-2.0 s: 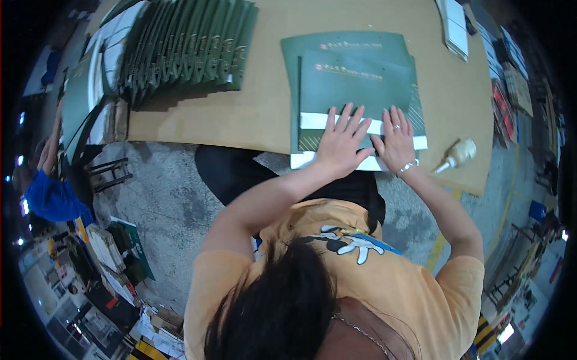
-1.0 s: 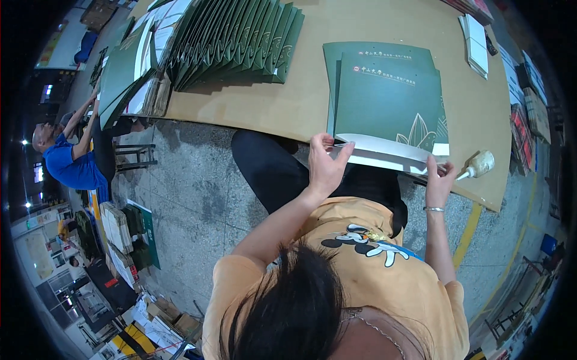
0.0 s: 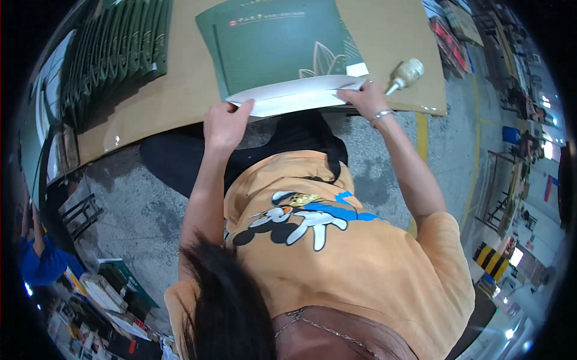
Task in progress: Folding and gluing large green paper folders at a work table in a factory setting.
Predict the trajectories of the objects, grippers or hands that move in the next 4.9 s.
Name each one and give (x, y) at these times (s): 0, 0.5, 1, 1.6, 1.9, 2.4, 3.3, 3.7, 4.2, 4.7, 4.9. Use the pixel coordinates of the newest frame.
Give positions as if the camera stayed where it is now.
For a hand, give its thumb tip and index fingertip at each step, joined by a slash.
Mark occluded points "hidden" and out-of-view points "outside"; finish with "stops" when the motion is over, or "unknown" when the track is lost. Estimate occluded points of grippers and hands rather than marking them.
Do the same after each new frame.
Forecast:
left hand: (251, 102)/(242, 111) (236, 107)/(229, 109) (232, 107)/(228, 105) (229, 94)/(216, 78) (234, 86)/(218, 70) (272, 77)/(238, 55) (232, 71)/(235, 66) (238, 77)/(238, 72) (231, 95)/(231, 88) stops
right hand: (339, 93)/(351, 94) (345, 88)/(354, 87) (347, 87)/(349, 89) (347, 75)/(354, 70) (342, 75)/(348, 72) (302, 71)/(323, 47) (340, 62)/(336, 52) (334, 68)/(329, 63) (340, 74)/(342, 68) (337, 74)/(342, 68) (341, 79)/(343, 73)

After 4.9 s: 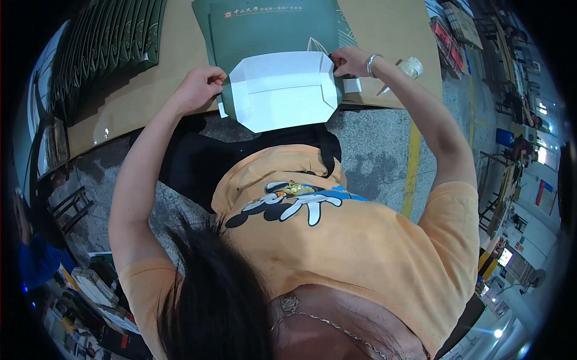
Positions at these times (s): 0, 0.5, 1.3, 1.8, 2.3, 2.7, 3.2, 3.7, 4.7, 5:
green paper folder: (275, 56) (273, 58) (260, 64) (260, 64) (257, 65) (259, 63) (261, 61) (262, 61) (263, 47) (260, 48)
left hand: (221, 89)/(222, 83) (220, 90)/(231, 77) (266, 121)/(264, 91) (248, 87)/(248, 82) (250, 92)/(248, 84) (250, 92)/(249, 84) (256, 120)/(248, 93) (249, 118)/(239, 93) (233, 119)/(230, 93) (226, 114)/(226, 97)
right hand: (336, 75)/(339, 68) (336, 75)/(329, 65) (277, 114)/(283, 82) (324, 82)/(325, 82) (319, 81)/(335, 89) (325, 75)/(329, 82) (298, 99)/(306, 79) (301, 101)/(314, 74) (302, 96)/(306, 74) (320, 109)/(318, 87)

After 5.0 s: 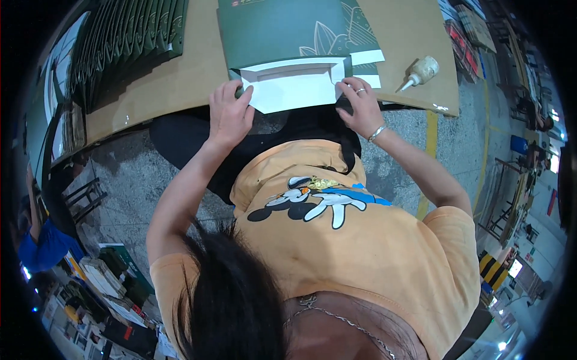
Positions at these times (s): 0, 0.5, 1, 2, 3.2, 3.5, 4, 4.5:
green paper folder: (285, 43) (280, 35) (283, 29) (289, 29) (290, 37) (288, 29) stops
plastic glue bottle: (422, 71) (422, 71) (422, 71) (304, 21) (277, 28) (279, 36) (265, 52) (277, 56)
left hand: (250, 105)/(251, 88) (252, 86)/(250, 75) (241, 81)/(241, 67) (252, 82)/(245, 56) (253, 81)/(247, 57) (243, 85)/(246, 59) stops
right hand: (342, 106)/(341, 84) (336, 73)/(347, 70) (340, 58)/(354, 45) (304, 29)/(311, 12) (268, 41)/(282, 18) (275, 43)/(286, 23) (258, 61)/(270, 40) (270, 64)/(281, 44)

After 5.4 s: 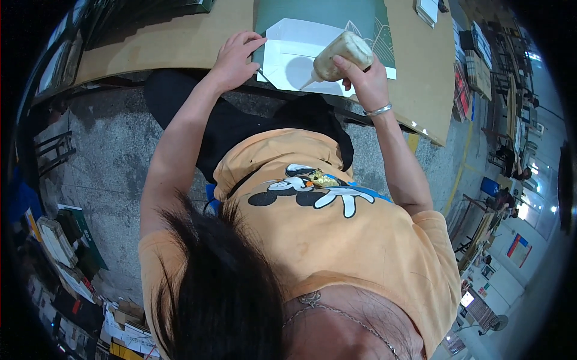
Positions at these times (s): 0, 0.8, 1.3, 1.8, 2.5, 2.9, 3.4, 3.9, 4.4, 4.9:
plastic glue bottle: (342, 58) (373, 72) (388, 80) (397, 78) (400, 78) (414, 70) (407, 46) (406, 40) (427, 70) (428, 102)
right hand: (334, 59)/(343, 51) (367, 71)/(374, 68) (384, 77)/(388, 77) (396, 74)/(397, 77) (398, 73)/(404, 75) (417, 65)/(414, 68) (401, 41)/(408, 43) (401, 35)/(410, 38) (431, 63)/(425, 70) (397, 63)/(402, 55)

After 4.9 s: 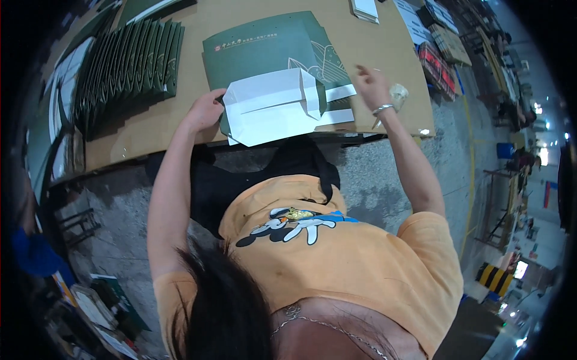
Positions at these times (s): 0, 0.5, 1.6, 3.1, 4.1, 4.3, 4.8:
green paper folder: (263, 76) (266, 75) (272, 80) (185, 41) (178, 55) stops
green paper folder: (328, 61) (328, 61) (328, 61) (328, 61) (283, 51) (276, 42) (272, 71)
left hand: (221, 108)/(226, 91) (217, 122)/(227, 106) (246, 123)/(243, 108) (186, 60)/(182, 54) (255, 101)/(220, 83) (222, 82)/(201, 67) (268, 66)/(170, 54)
right hand: (356, 77)/(359, 67) (323, 98)/(316, 82) (304, 119)/(318, 105) (197, 67)/(212, 49) (234, 6)/(237, 5) outside outside

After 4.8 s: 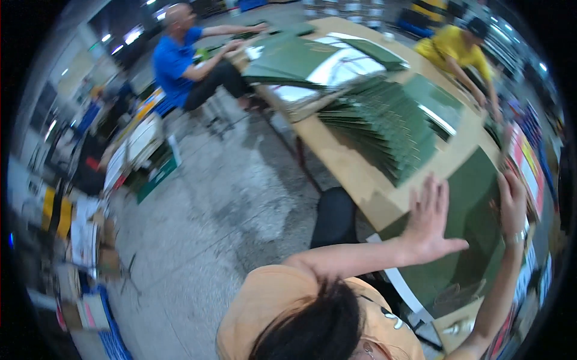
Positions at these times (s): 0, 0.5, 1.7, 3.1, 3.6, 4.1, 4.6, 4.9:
green paper folder: (451, 243) (452, 250) (410, 271) (423, 268) (427, 268) (418, 269) (417, 266) (417, 264)
left hand: (457, 242)/(439, 180) (458, 234)/(458, 178) (434, 242)/(431, 219) (433, 237)/(426, 226) (423, 233)/(419, 225) (396, 256)/(392, 250) (389, 258)/(377, 257) (391, 254)/(383, 255)
right hand: (501, 179)/(499, 180) (494, 165)/(493, 169) (454, 194)/(449, 196) (443, 213)/(443, 214) (431, 217)/(441, 205) (432, 215)/(443, 206) stops

